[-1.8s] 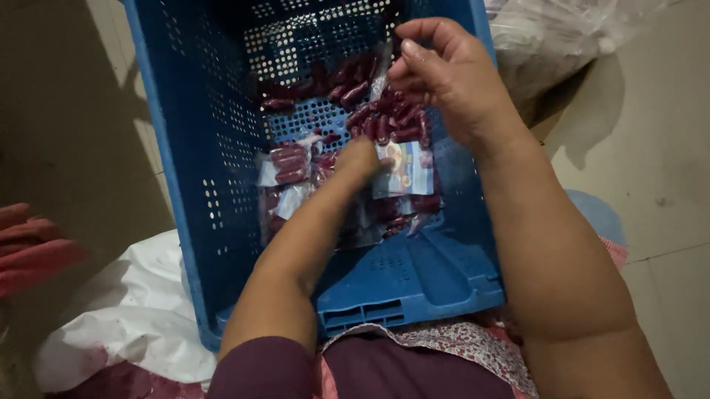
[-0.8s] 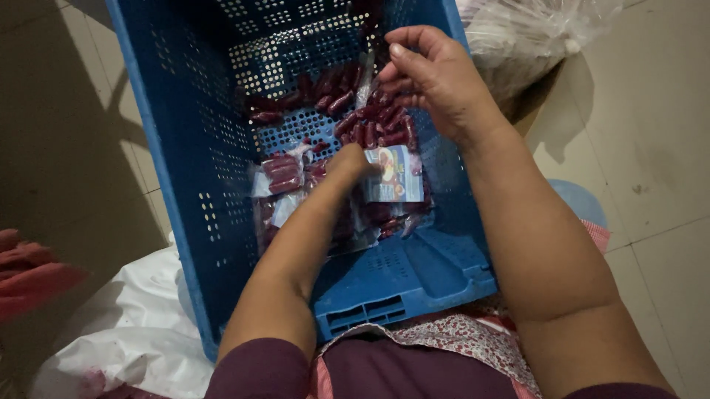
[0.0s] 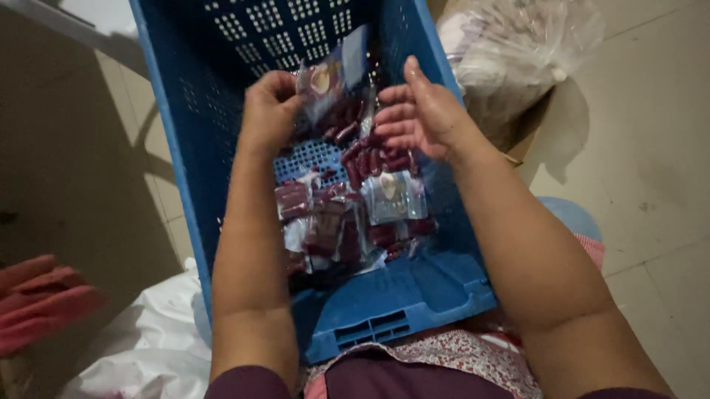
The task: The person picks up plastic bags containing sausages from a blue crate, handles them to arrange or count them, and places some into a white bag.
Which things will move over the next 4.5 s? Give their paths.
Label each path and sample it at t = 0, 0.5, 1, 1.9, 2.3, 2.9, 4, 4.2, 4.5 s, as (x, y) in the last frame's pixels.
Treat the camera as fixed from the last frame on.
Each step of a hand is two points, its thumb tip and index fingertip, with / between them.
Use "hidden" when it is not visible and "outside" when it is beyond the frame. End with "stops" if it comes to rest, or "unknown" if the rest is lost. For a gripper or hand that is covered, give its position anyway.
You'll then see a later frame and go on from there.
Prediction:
clear plastic pouch with blue label: (333, 78) (363, 98) (370, 106) (374, 90) (373, 111) (373, 122) (356, 64) (358, 58) (366, 71)
small red sausage: hidden hidden hidden hidden hidden (314, 104) (352, 66) (352, 73) (353, 78)
left hand: (308, 101)/(304, 95) (289, 99)/(307, 92) (362, 105)/(350, 108) (363, 99)/(361, 100) (355, 107)/(358, 110) (329, 110)/(320, 100) (338, 100)/(335, 97) (333, 92)/(324, 92) (336, 89)/(331, 93)
right hand: (411, 59)/(378, 98) (373, 81)/(371, 73) (365, 83)/(363, 90) (363, 83)/(374, 57) (402, 95)/(363, 67) (374, 95)/(374, 86) (396, 43)/outside (405, 27)/(368, 31) (368, 55)/(361, 53)

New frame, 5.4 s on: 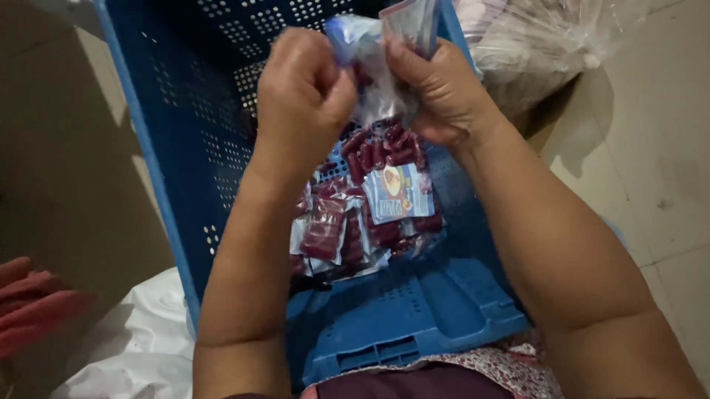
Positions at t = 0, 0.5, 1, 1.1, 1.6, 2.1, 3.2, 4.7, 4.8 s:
clear plastic pouch with blue label: (380, 64) (414, 44) (412, 32) (408, 34) (396, 33) (384, 51) (413, 49) (407, 52) (411, 46)
small red sausage: (366, 78) (411, 70) (407, 67) (402, 61) (393, 68) (388, 92) (407, 72) (400, 102) (408, 98)
small red sausage: hidden hidden hidden hidden (279, 29) (365, 67) (411, 56) hidden hidden
thin clear sausage casings: hidden hidden hidden hidden outside (270, 101) hidden outside hidden
left hand: (340, 74)/(320, 86) (311, 79)/(305, 45) (366, 142)/(356, 127) (363, 143)/(359, 131) (265, 35)/(259, 11) (366, 61)/(355, 70) (388, 145)/(378, 146) (396, 46)/(373, 57) (385, 47)/(364, 49)
right hand: (386, 47)/(382, 45) (406, 24)/(402, 23) (418, 32)/(407, 22) (429, 23)/(402, 11) (426, 14)/(398, 15) (404, 35)/(378, 39) (424, 44)/(410, 26) (409, 27)/(391, 33) (418, 18)/(394, 27)

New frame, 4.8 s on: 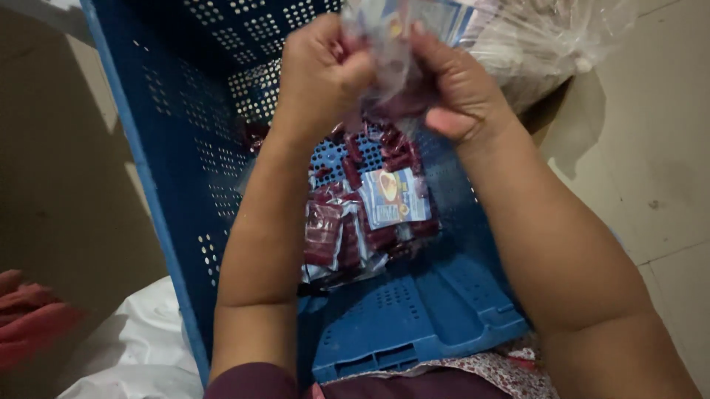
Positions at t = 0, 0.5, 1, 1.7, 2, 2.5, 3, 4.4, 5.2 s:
clear plastic pouch with blue label: (402, 55) (401, 55) (402, 45) (395, 65) (400, 59) (406, 63) (394, 69) (410, 31) (379, 73)
small red sausage: (399, 106) (392, 98) (396, 94) (394, 110) (398, 105) (405, 102) (401, 108) (404, 91) hidden
small red sausages: (377, 58) (412, 45) (416, 39) hidden hidden hidden hidden hidden hidden
small red sausages: hidden hidden (314, 118) (350, 68) (358, 62) (337, 36) (327, 47) (303, 66) (345, 71)
thin clear sausage casings: hidden hidden hidden (380, 13) (374, 16) (355, 97) (349, 74) (284, 32) (321, 38)
left hand: (375, 56)/(354, 59) (357, 114)/(346, 123) (334, 114)/(331, 115) (376, 62)/(355, 77) (390, 69)/(364, 72) (368, 53)/(353, 47) (337, 65)/(324, 42) (302, 69)/(285, 55) (376, 71)/(349, 61)
right hand: (408, 28)/(384, 36) outside/(394, 16) outside (391, 51)/(383, 42) (412, 28)/(390, 30) (426, 24)/(396, 26) (422, 26)/(380, 39) outside (400, 18)/(370, 49)

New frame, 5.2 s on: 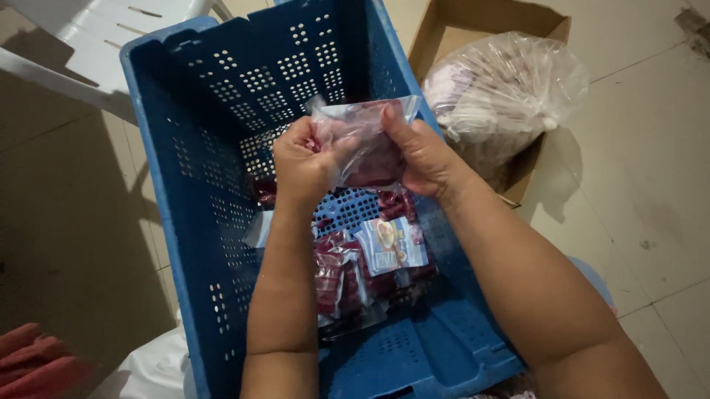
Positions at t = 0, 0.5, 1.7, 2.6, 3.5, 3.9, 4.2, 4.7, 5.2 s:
clear plastic pouch with blue label: (366, 141) (373, 135) (347, 235) (386, 199) (337, 247) (337, 238) (331, 248) (300, 280) (290, 293)
small red sausages: (338, 140) (367, 110) hidden hidden hidden hidden hidden hidden hidden
thin clear sausage casings: (318, 116) (309, 80) (290, 257) outside hidden hidden hidden hidden hidden
left hand: (363, 139)/(341, 132) (345, 119)/(332, 127) (294, 239)/(275, 243) outside outside (297, 261)/(288, 237) (273, 264)/(271, 219) (283, 266)/(276, 269) (252, 281)/(260, 266)
right hand: (379, 101)/(358, 122) (388, 95)/(353, 105) (348, 234)/(319, 227) (399, 190)/(384, 179) (360, 260)/(316, 215) (344, 248)/(324, 219) (344, 247)/(317, 217) (371, 193)/(348, 191) (376, 160)/(365, 155)

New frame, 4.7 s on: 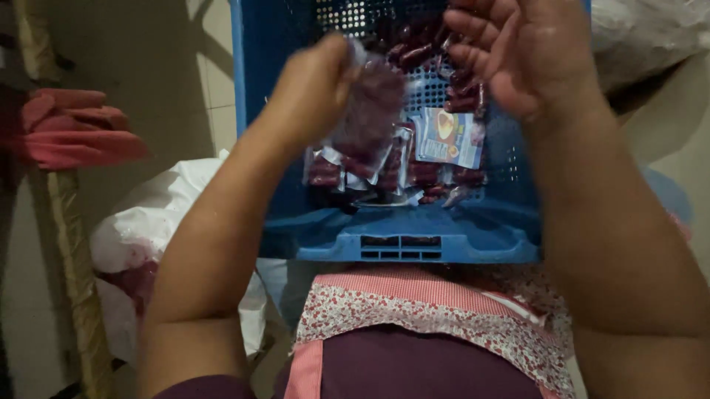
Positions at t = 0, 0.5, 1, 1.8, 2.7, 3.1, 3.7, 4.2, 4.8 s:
clear plastic pouch with blue label: (366, 109) (344, 140) stops
clear plastic pouch with blue label: (342, 84) (342, 84) (349, 82) outside outside outside (465, 32) (467, 47) (458, 5)
left hand: (358, 77)/(351, 78) (312, 111)/(321, 102) (336, 96)/(336, 97) outside outside (355, 48)/(352, 47) outside (467, 19)/(471, 13) (446, 13)/(461, 4)
right hand: outside outside outside outside outside outside outside outside/(468, 8) outside

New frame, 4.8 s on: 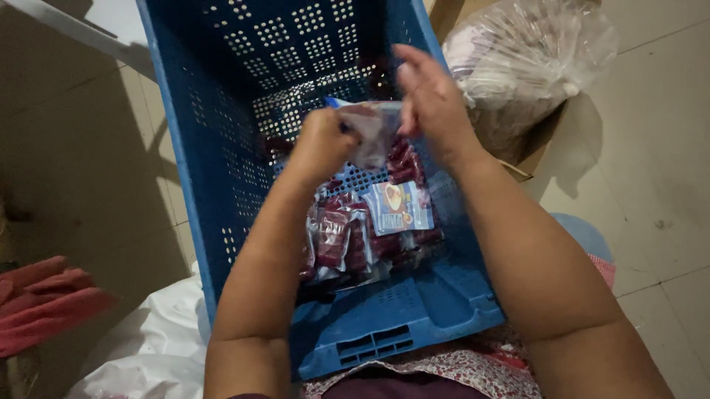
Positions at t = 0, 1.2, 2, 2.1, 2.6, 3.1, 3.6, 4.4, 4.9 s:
clear plastic pouch with blue label: (366, 131) (357, 108) (362, 100) (370, 89) (381, 80) (362, 106) (370, 98) (386, 84) (399, 69)
small red sausage: (361, 120) (375, 133) (332, 101) (330, 101) (320, 93) (355, 107) (367, 101) (388, 87) (406, 95)
left hand: (358, 139)/(369, 128) (357, 122)/(356, 124) (343, 94)/(336, 89) (323, 87)/(321, 87) (321, 105)/(324, 82) (363, 122)/(359, 119) (367, 114)/(361, 109) (296, 71)/(294, 53) (308, 151)/(303, 137)
right hand: (396, 78)/(393, 54) (373, 90)/(363, 87) (379, 107)/(384, 86) (389, 95)/(396, 78) (399, 88)/(403, 63) (378, 104)/(375, 91) (388, 87)/(382, 80) (427, 59)/(391, 63) (418, 70)/(408, 59)

